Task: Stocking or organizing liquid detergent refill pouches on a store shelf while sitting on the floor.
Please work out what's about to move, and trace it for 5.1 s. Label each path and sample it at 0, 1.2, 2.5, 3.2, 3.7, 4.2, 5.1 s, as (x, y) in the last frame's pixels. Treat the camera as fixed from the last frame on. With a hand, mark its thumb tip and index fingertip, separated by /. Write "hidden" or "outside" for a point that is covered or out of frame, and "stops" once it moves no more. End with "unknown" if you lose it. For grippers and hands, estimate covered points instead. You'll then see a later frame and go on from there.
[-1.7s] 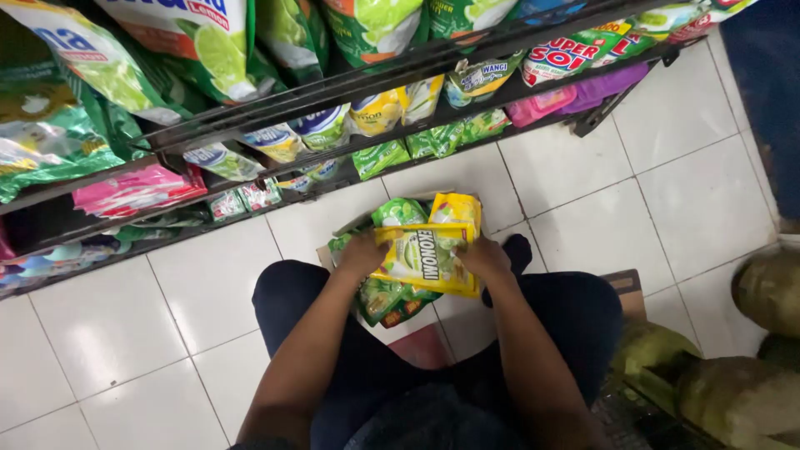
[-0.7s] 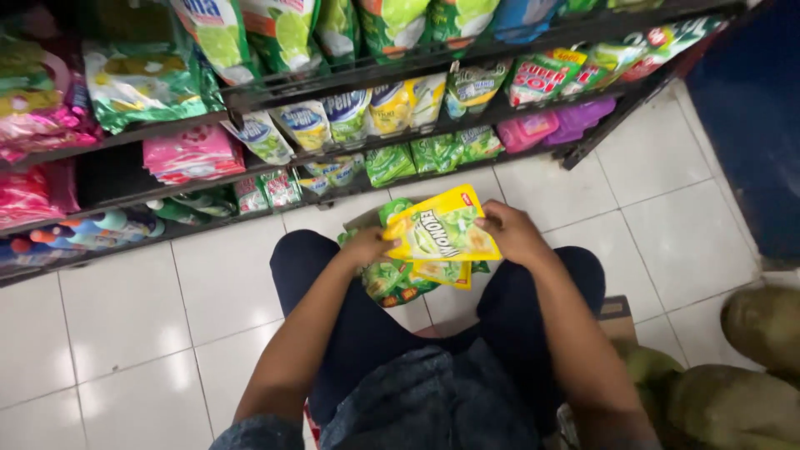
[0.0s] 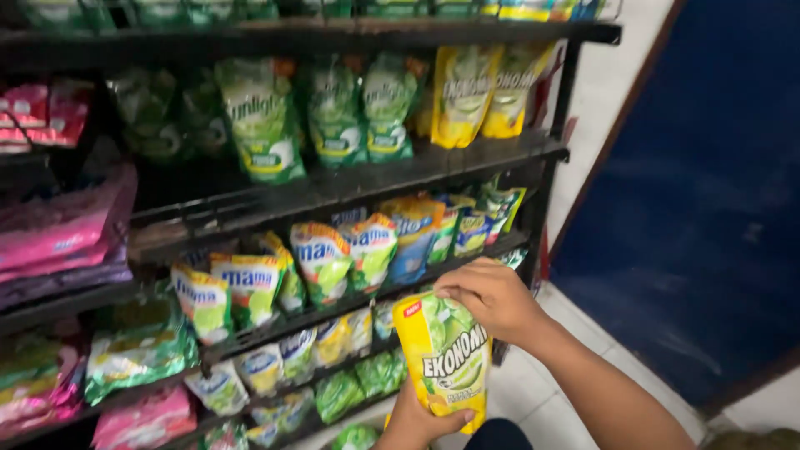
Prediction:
yellow Ekonomi refill pouch: (448, 357) (510, 118) (495, 111) (493, 114) (492, 115) (500, 114) (519, 114)
left hand: (472, 417)/(440, 345) (433, 174)/(419, 147) (433, 188)/(419, 159) stops
right hand: (448, 293)/(440, 284) (513, 144)/(509, 150) (503, 127)/(503, 123) (501, 130)/(521, 138) (505, 126)/(509, 129) (518, 127)/(517, 126) (543, 129)/(545, 127)

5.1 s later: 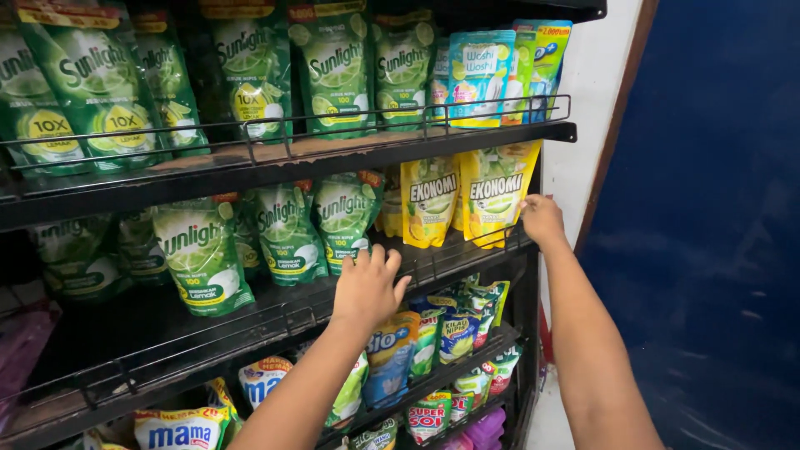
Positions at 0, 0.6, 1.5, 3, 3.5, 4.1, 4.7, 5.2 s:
yellow Ekonomi refill pouch: (495, 193) (497, 193) (486, 208) (486, 208) (486, 208) hidden hidden hidden
left hand: (407, 279)/(390, 253) (405, 280)/(388, 256) (397, 314)/(404, 291) unknown
right hand: (521, 202)/(524, 200) (530, 193)/(530, 192) (486, 316)/(501, 296) unknown

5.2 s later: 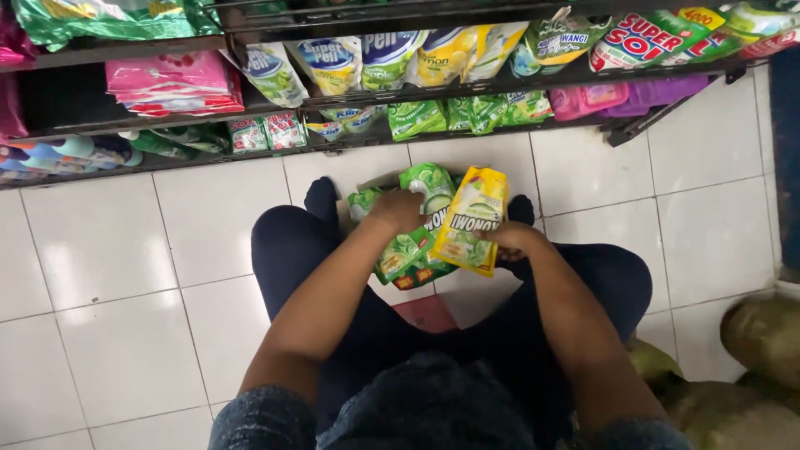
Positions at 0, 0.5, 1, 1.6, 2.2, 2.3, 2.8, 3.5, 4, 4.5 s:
yellow Ekonomi refill pouch: (472, 221) (474, 214) (472, 216) (468, 207) (479, 246) (480, 248) (481, 260) (549, 293) outside outside
left hand: (426, 220)/(416, 206) (430, 219)/(421, 205) (424, 225)/(416, 212) (462, 239)/(469, 198) (453, 248)/(471, 221) (461, 259)/(471, 224) (469, 258)/(474, 247) (537, 253)/(542, 247) outside outside
right hand: (474, 234)/(490, 249) (486, 218)/(496, 233) (486, 217)/(494, 211) (492, 248)/(505, 258) (488, 257)/(501, 229) (489, 256)/(497, 237) (496, 259)/(494, 246) (565, 263)/(588, 252) (740, 350)/(642, 216) outside

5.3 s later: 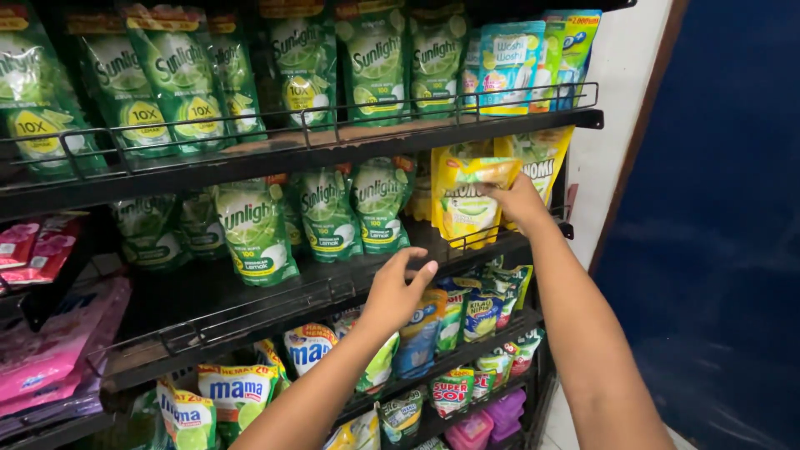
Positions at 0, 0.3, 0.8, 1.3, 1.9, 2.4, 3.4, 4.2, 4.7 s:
yellow Ekonomi refill pouch: (474, 200) (475, 198) (476, 197) (472, 194) (479, 193) (493, 188) (493, 184) (494, 178) hidden
left hand: (434, 267)/(422, 254) (437, 285)/(428, 273) (437, 303)/(429, 291) (429, 319)/(424, 311) (428, 344)/(431, 341) (416, 381)/(426, 380) (402, 409)/(410, 407) (383, 439)/(390, 438) outside
right hand: (478, 192)/(479, 173) (496, 153)/(491, 172) (509, 148)/(505, 150) (489, 195)/(490, 192) (504, 205)/(502, 198) (518, 196)/(521, 190) (517, 205)/(522, 199) (523, 220)/(527, 220) outside

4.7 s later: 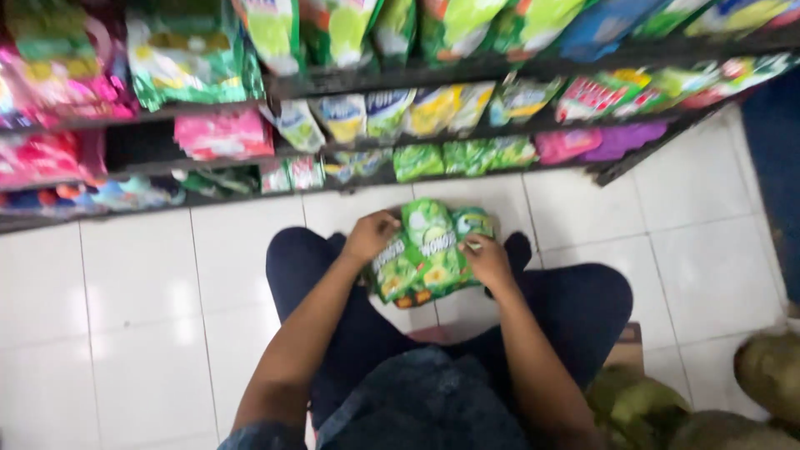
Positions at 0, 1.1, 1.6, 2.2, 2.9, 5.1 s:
green Ekonomi refill pouch: (435, 246) (440, 226) (441, 237) (438, 245) (461, 222) outside
left hand: (395, 228)/(392, 227) (406, 242)/(395, 229) (434, 247)/(436, 210) (435, 259)/(436, 220) (456, 211)/(458, 205) unknown
right hand: (460, 244)/(465, 238) (437, 200)/(447, 206) (463, 261)/(469, 253) (472, 259)/(476, 250) (478, 266)/(469, 267) outside

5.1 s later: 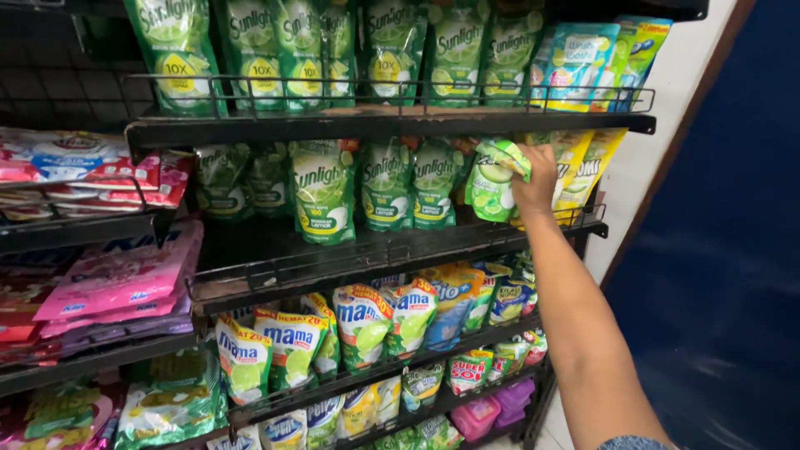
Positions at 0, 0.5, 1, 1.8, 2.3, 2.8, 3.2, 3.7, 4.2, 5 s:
green Ekonomi refill pouch: (496, 181) (486, 199) (490, 188) (490, 197) (485, 189) (492, 187) (491, 186) (494, 185) (501, 184) hidden
right hand: (518, 168)/(513, 146) (500, 184)/(503, 166) (524, 146)/(522, 157) (519, 186)/(520, 185) (516, 189)/(517, 184) (523, 185)/(529, 182) (522, 198)/(522, 195) (524, 201)/(526, 199) (535, 203)/(536, 198) outside

